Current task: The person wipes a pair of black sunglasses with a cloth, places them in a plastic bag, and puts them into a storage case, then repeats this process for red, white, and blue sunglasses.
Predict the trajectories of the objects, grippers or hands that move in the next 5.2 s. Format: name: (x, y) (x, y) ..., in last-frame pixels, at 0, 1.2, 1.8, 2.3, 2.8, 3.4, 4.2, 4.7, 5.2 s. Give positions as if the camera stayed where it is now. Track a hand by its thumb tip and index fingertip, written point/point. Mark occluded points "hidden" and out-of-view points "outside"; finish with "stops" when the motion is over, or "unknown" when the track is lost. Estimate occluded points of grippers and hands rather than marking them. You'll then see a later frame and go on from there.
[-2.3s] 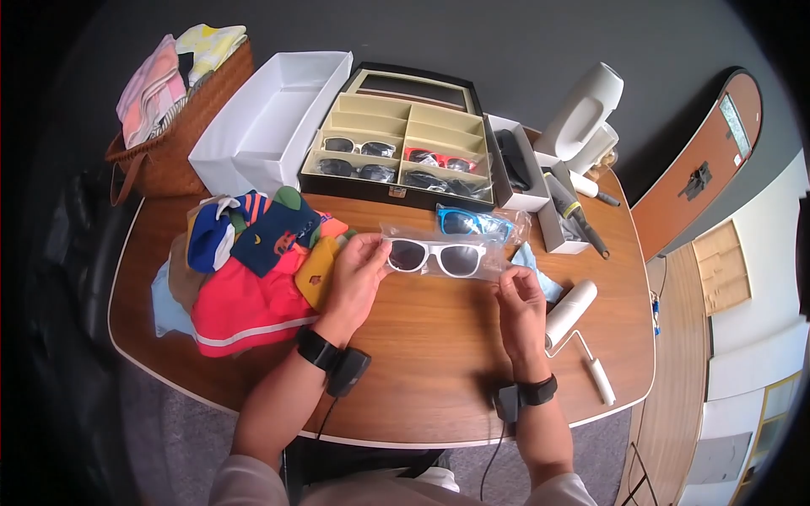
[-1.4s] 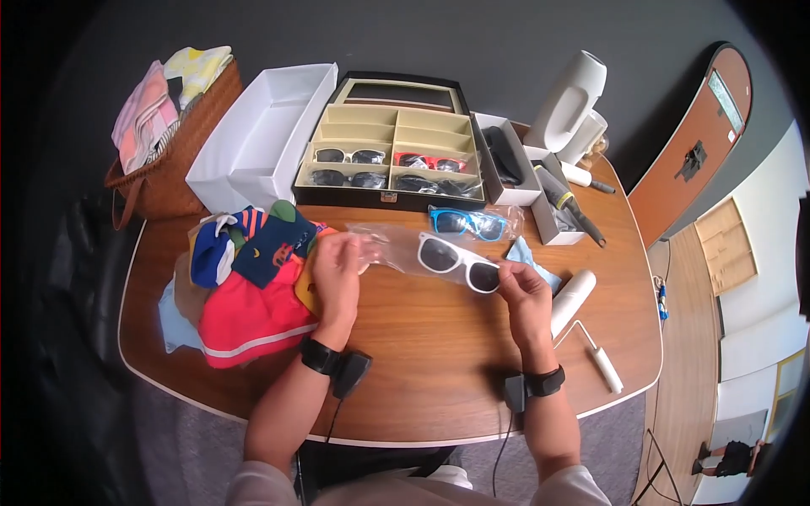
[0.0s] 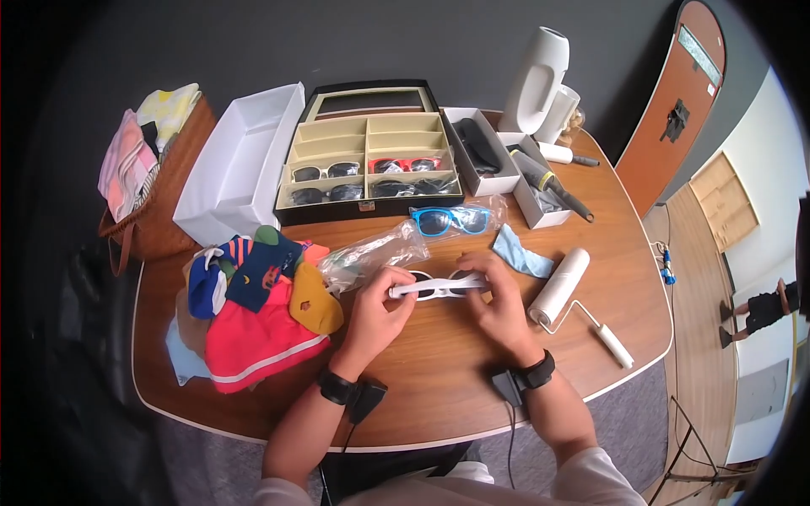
white sunglasses: (438, 287) (440, 278) (429, 274) (441, 308) (413, 313) (417, 313) (427, 323) stops
light blue cleaning cloth: (520, 254) (520, 254) (520, 254) (520, 254) (520, 254) (466, 270) (449, 310) (449, 311) (453, 315)
left hand: (412, 294)/(409, 285) (406, 281)/(409, 271) (397, 278)/(398, 265) (419, 294)/(433, 284) (420, 298)/(426, 286) (416, 292)/(425, 284) (426, 302)/(435, 291) (432, 309)/(442, 296) (434, 314)/(442, 290)
right hand: (470, 291)/(463, 266) (466, 281)/(479, 258) (500, 258)/(504, 259) (486, 270)/(492, 269) (482, 274)/(504, 246) (487, 264)/(488, 263) (435, 296)/(444, 293) (436, 296)/(456, 289) (440, 297)/(449, 288)

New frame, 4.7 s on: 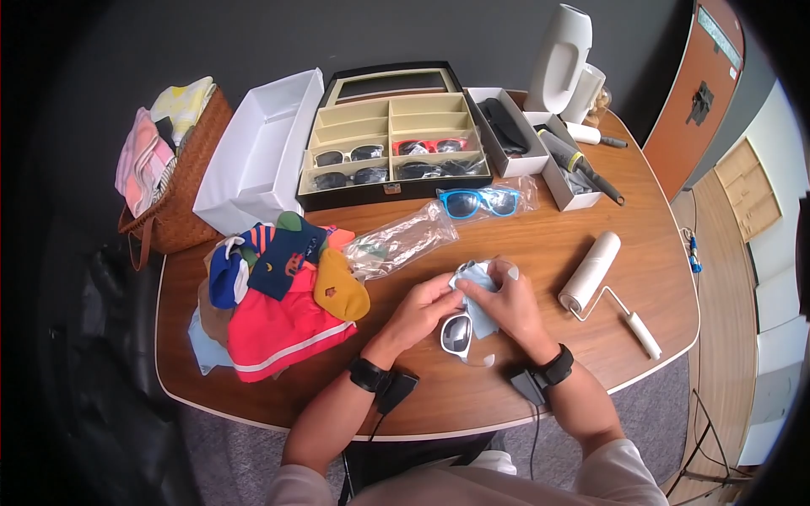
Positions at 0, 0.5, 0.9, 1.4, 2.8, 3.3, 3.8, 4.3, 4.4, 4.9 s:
left hand: (461, 294)/(471, 280) (463, 299)/(471, 275) (465, 301)/(473, 276) (466, 300)/(472, 273) (467, 300)/(472, 274) (467, 301)/(472, 273) (467, 300)/(472, 272) (466, 299)/(472, 272) (467, 303)/(471, 270) (483, 329)/(472, 260)
right hand: (465, 281)/(486, 273) (469, 282)/(478, 272) (471, 277)/(481, 274) (473, 274)/(480, 274) (475, 275)/(482, 273) (473, 274)/(481, 272) (472, 275)/(480, 275) (468, 281)/(482, 277) (471, 277)/(483, 277) (494, 256)/(494, 267)

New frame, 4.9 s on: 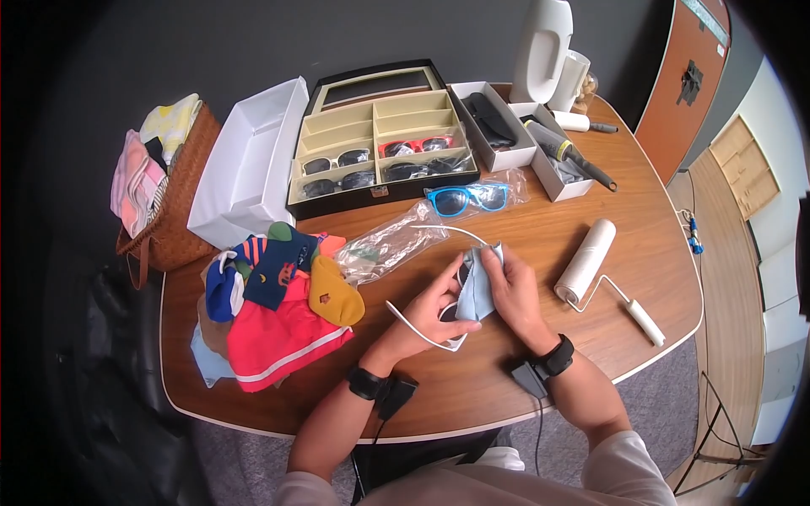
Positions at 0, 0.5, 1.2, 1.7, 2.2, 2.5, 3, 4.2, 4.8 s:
white sunglasses: (458, 297) (443, 292) (458, 304) (450, 315) (428, 304) (426, 303) (454, 304) (447, 275) (437, 269)
light blue cleaning cloth: (477, 285) (487, 276) (485, 281) (487, 279) (467, 296) (463, 293) (465, 314) (462, 314) (459, 317)
left hand: (477, 327)/(463, 257) (425, 318)/(459, 256) (453, 328)/(465, 260) (424, 315)/(472, 299) (391, 292)/(453, 308) (388, 291)/(447, 307) (436, 320)/(467, 258) (458, 290)/(422, 239) (450, 283)/(409, 239)
right hand: (483, 252)/(485, 263) (491, 255)/(483, 261) (478, 264)/(468, 271) (481, 267)/(485, 260) (459, 290)/(471, 278) (456, 289)/(461, 286) (454, 299)/(444, 285) (462, 278)/(438, 318) (454, 289)/(447, 297)

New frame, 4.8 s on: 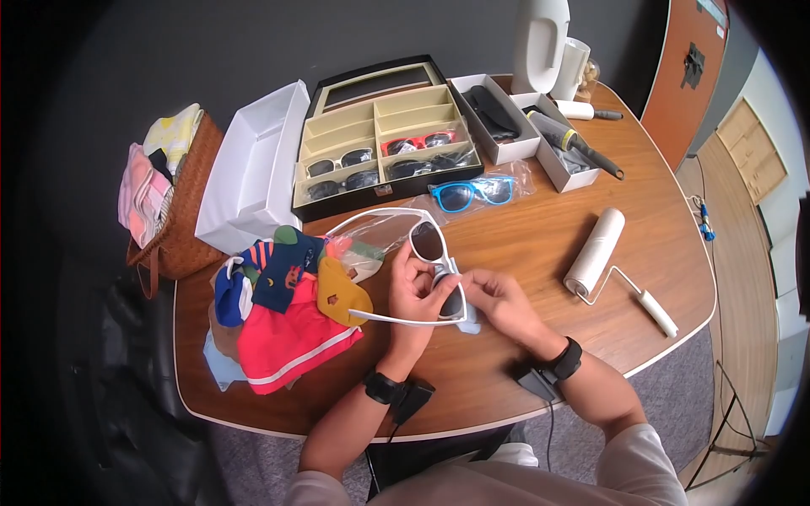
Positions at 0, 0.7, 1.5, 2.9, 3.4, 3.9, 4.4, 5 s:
light blue cleaning cloth: (466, 314) (463, 291) (468, 297) (471, 284) (467, 278) stops
left hand: (456, 280)/(414, 237) (452, 278)/(444, 261) (451, 274)/(447, 266) (459, 285)/(460, 264) (455, 282)/(452, 264) (455, 283)/(452, 262) (454, 277)/(454, 269) (460, 283)/(462, 269)
right hand: (461, 286)/(454, 294) (465, 277)/(450, 269) (462, 281)/(465, 284) (467, 277)/(470, 274) (464, 286)/(465, 272) (468, 282)/(466, 267) (467, 280)/(469, 277) (459, 295)/(471, 280)

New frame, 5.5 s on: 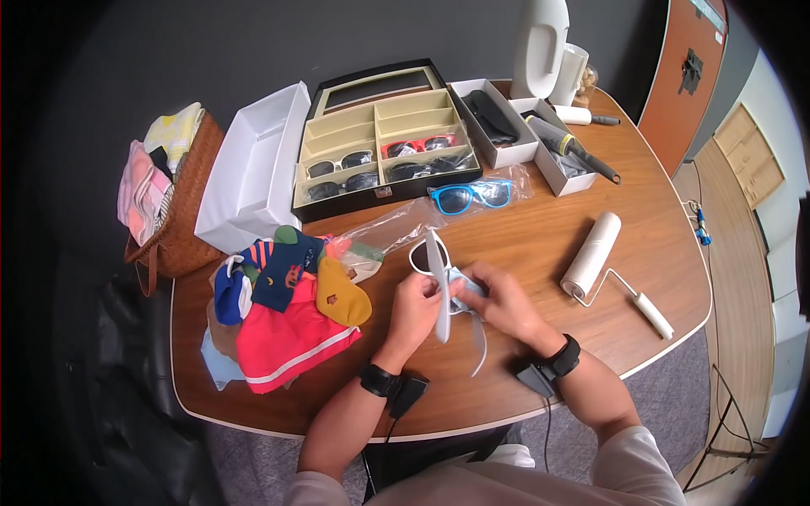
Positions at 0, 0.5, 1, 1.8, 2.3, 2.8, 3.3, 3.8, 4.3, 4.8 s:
white sunglasses: (443, 275) (451, 253) (418, 240) (461, 268) (466, 270) (481, 288) (485, 289) (485, 287) (488, 291) (467, 267)
light blue cleaning cloth: (463, 287) (474, 268) (476, 262) (470, 298) (476, 295) (505, 255) (496, 259) (476, 289) (493, 264) (493, 258)
left hand: (457, 282)/(454, 277) (457, 283)/(456, 268) (424, 261)/(428, 249) (453, 293)/(467, 279) (449, 291)/(469, 283) (462, 300)/(480, 298) (467, 292)/(481, 293) (461, 298)/(473, 295) (465, 288)/(477, 290) (455, 284)/(469, 291)
right hand: (457, 291)/(463, 287) (468, 271)/(472, 273) (474, 261)/(466, 276) (454, 298)/(453, 297) (458, 291)/(471, 296) (503, 243)/(498, 243) (515, 235)/(485, 250) (473, 273)/(481, 248) (522, 235)/(485, 245) (508, 236)/(499, 239)

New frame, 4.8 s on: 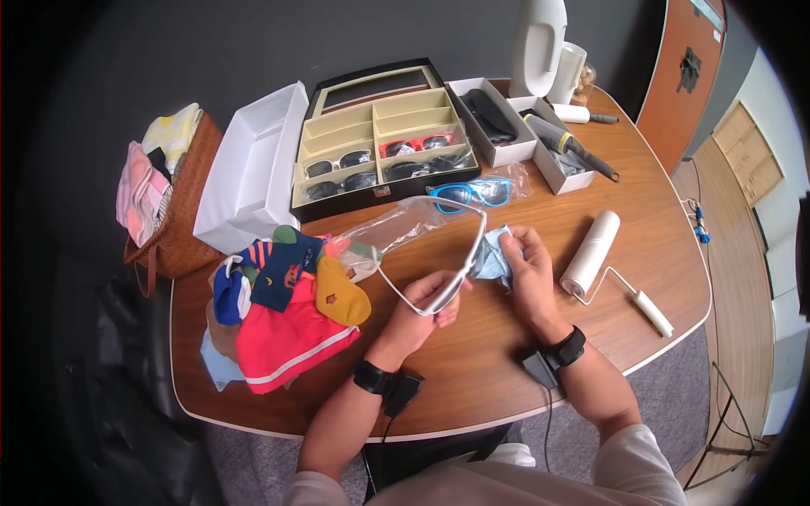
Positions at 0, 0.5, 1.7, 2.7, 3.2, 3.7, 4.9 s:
white sunglasses: (466, 266) (455, 278) (469, 258) (493, 262) (487, 256) (486, 253) (494, 259)
light blue cleaning cloth: (492, 257) (489, 278) (487, 271) (466, 291) stops
left hand: (454, 282)/(468, 289) (442, 286)/(459, 301) (420, 268)/(456, 264) (452, 303)/(473, 285) (463, 313)/(477, 284) (471, 317)/(479, 280) (461, 310)/(477, 284)
right hand: (507, 234)/(499, 238) (496, 242)/(487, 243) (500, 245)/(485, 251) (450, 298)/(461, 258) (455, 287)/(462, 273) stops

